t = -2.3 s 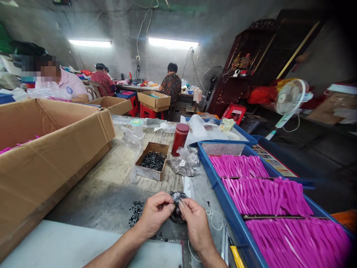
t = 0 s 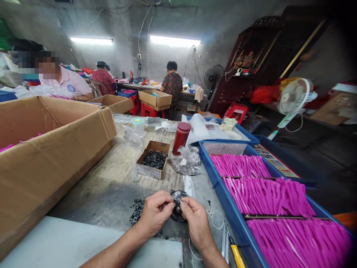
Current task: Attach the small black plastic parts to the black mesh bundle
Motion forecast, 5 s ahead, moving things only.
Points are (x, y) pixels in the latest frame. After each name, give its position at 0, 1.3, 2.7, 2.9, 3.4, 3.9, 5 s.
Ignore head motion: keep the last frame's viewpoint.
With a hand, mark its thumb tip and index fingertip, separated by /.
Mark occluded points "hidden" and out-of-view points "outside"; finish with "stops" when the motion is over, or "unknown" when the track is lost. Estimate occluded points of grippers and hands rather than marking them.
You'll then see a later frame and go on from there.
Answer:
small black plastic parts: hidden (153, 160) (169, 206) stops
left hand: (172, 203)/(172, 211) (151, 159)/(153, 162) (166, 208)/(168, 214) stops
right hand: (180, 201)/(179, 209) (184, 200)/(181, 203) (183, 205)/(178, 207) (181, 208)/(176, 210) (180, 209)/(177, 211) (180, 207)/(177, 209) (183, 207)/(175, 203)

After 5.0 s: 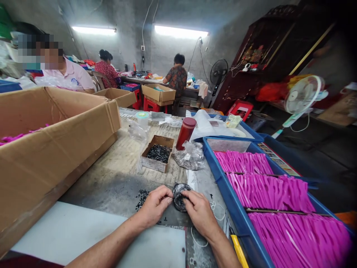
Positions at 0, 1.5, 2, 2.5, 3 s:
small black plastic parts: (172, 197) (180, 195) (179, 194) (178, 194) (174, 197)

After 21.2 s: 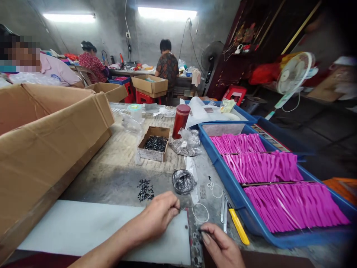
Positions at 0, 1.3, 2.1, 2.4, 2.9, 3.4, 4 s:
small black plastic parts: (178, 208) (169, 179) (170, 183) stops
left hand: (175, 208)/(177, 215) (167, 181)/(169, 186) (168, 184)/(171, 189) (168, 184)/(171, 188) (168, 183)/(172, 188) (168, 184)/(172, 188) (171, 184)/(172, 188)

